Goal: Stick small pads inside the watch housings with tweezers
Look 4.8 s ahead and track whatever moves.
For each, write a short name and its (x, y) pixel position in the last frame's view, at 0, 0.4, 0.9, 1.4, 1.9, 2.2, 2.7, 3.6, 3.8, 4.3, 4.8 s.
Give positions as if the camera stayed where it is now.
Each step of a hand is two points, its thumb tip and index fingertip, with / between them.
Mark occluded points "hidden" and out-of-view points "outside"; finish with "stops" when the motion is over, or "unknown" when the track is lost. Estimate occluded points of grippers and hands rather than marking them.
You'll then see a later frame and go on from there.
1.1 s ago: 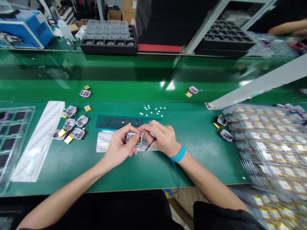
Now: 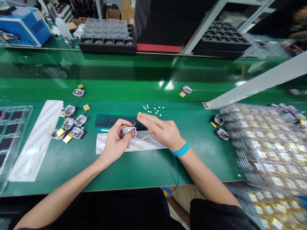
metal tweezers: (147, 136) (144, 144) (137, 148) (151, 125) (181, 131) (182, 131) (186, 122) (167, 129) (169, 131) stops
purple watch housing with battery: (130, 132) (130, 132) (130, 133) (133, 134) (147, 150) (147, 149) (147, 148) (142, 136) stops
left hand: (135, 130)/(132, 127) (136, 132)/(131, 128) (134, 132)/(131, 133) (136, 134)/(133, 129) (148, 150)/(154, 148) (146, 149)/(152, 146) (147, 149)/(152, 147) (145, 143)/(149, 128) (145, 144)/(149, 129) stops
right hand: (152, 122)/(136, 117) (145, 131)/(136, 128) (143, 134)/(132, 126) (134, 130)/(135, 131) (178, 122)/(171, 136) (177, 127)/(169, 133) (189, 116)/(175, 122) (160, 123)/(152, 132) (164, 125)/(153, 133) (165, 127)/(154, 134) (163, 127)/(153, 136)

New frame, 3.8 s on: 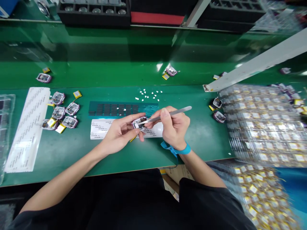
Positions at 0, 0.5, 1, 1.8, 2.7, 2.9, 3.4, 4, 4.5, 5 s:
metal tweezers: (167, 115) (168, 116) (167, 115) (163, 109) (166, 108) (151, 112) (149, 139) (150, 141) (152, 137) (157, 127)
purple watch housing with battery: (140, 123) (143, 123) (144, 123) (145, 118) hidden (117, 110) (119, 110) (124, 108) (127, 107) (130, 106)
left hand: (143, 130)/(147, 114) (143, 130)/(148, 114) (145, 130)/(149, 114) (132, 116)/(135, 115) (126, 113)/(132, 112) (125, 107)/(126, 109) (126, 107)/(118, 112) (128, 108)/(118, 114) (130, 108)/(126, 102) (129, 107)/(124, 101)
right hand: (162, 108)/(150, 118) (163, 111)/(152, 119) (161, 110)/(151, 121) (159, 108)/(151, 113) (157, 101)/(149, 95) (150, 116)/(147, 114) (139, 130)/(129, 132) (141, 130)/(134, 129) (142, 129)/(135, 125) (146, 123)/(141, 116)

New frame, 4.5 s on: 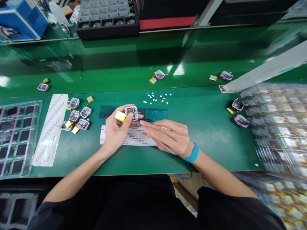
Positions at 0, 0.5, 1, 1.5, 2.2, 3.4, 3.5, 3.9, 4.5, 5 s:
metal tweezers: (160, 141) (164, 131) (163, 126) (165, 116) (158, 125) (158, 137) (155, 139) (154, 132) (150, 140) (160, 136)
purple watch housing with battery: (131, 113) (134, 112) (119, 78) (94, 84) stops
purple watch housing with battery: (159, 75) (159, 75) (159, 75) (156, 72) (148, 124) (143, 130) stops
left hand: (137, 112)/(134, 107) (137, 111)/(132, 106) (122, 88)/(116, 87) (156, 73)/(152, 71) (144, 119)/(138, 114) (148, 126)/(146, 125) (148, 126)/(146, 125) (145, 125)/(142, 124) (143, 126)/(142, 125) (143, 128)/(141, 129)
right hand: (149, 133)/(142, 129) (153, 127)/(147, 120) (157, 122)/(149, 117) (156, 116)/(149, 114) (149, 125)/(144, 117) (149, 125)/(144, 123) (149, 124)/(143, 122) (151, 121)/(142, 116) (152, 128)/(142, 125) (148, 128)/(139, 125)

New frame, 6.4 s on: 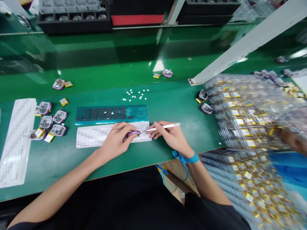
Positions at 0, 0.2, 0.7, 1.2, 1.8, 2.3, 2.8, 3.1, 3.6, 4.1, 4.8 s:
metal tweezers: (162, 128) (161, 126) (170, 117) (152, 120) (153, 121) (172, 122) (148, 114) (152, 110) (143, 118) (141, 139) (142, 141)
purple watch housing with battery: (133, 134) (133, 134) (129, 131) (124, 129) (126, 128) (122, 124) (129, 127) (131, 128) (102, 111) (96, 111) (100, 114)
left hand: (136, 133)/(138, 133) (135, 133)/(137, 133) (134, 130)/(135, 128) (134, 136)/(135, 122) (133, 136)/(135, 122) (126, 126)/(130, 119) (126, 128)/(132, 127) (127, 130)/(133, 131) (112, 111)/(111, 115) (114, 113)/(105, 117) (117, 118)/(110, 121)
right hand: (152, 123)/(149, 129) (151, 123)/(147, 129) (162, 114)/(154, 119) (141, 118)/(138, 125) (141, 118)/(137, 126) (155, 119)/(146, 117) (139, 116)/(133, 116) (142, 108)/(133, 106) (134, 115)/(124, 114) (125, 130)/(117, 132) (125, 134)/(120, 137)

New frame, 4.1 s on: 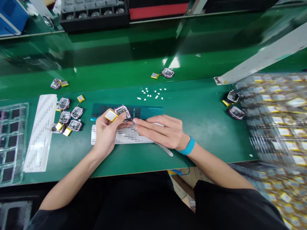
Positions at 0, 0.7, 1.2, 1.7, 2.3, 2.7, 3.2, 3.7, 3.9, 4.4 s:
metal tweezers: (157, 142) (159, 145) (159, 136) (158, 128) (156, 120) (166, 119) (155, 128) (150, 129) (151, 131) (156, 126)
purple watch housing with battery: (122, 113) (125, 116) (123, 114) (106, 87) (88, 82) stops
purple watch housing with battery: (168, 73) (168, 73) (168, 73) (168, 73) (170, 72) hidden (134, 126) (131, 124) (131, 123) (133, 124)
left hand: (130, 113)/(121, 117) (133, 118)/(125, 121) (133, 114)/(127, 115) (110, 92)/(104, 84) (155, 73)/(156, 71) (149, 102)/(144, 100) (141, 120)/(129, 122) (139, 123)/(130, 124) (141, 123)/(130, 124) (140, 123)/(137, 115)
right hand: (140, 131)/(132, 132) (141, 135)/(135, 138) (143, 132)/(133, 127) (146, 125)/(138, 122) (145, 119)/(138, 115) (155, 115)/(150, 105) (145, 123)/(141, 121) (145, 123)/(138, 121) (149, 125)/(137, 121) (146, 123)/(141, 122)

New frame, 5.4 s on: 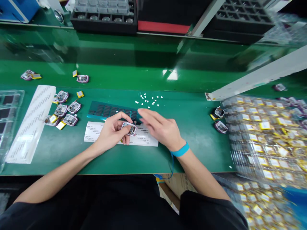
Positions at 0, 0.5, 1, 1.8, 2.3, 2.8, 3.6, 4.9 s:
metal tweezers: (146, 124) (142, 135) (147, 132) (171, 136) (174, 137) (167, 129) (188, 127) (157, 127)
purple watch housing with battery: (129, 128) (129, 129) (130, 128) (141, 138) (142, 139) (140, 136) (136, 130) (139, 131)
left hand: (137, 127)/(132, 124) (133, 129)/(130, 125) (134, 128)/(128, 129) (143, 137)/(144, 137) (144, 138)/(146, 138) (144, 140)/(147, 128) (136, 127)/(141, 122) (134, 128)/(140, 126)
right hand: (146, 119)/(137, 112) (143, 130)/(131, 122) (139, 128)/(130, 121) (169, 127)/(158, 139) (171, 132)/(161, 137) (161, 124)/(150, 130) (177, 120)/(164, 120) (153, 125)/(146, 122)

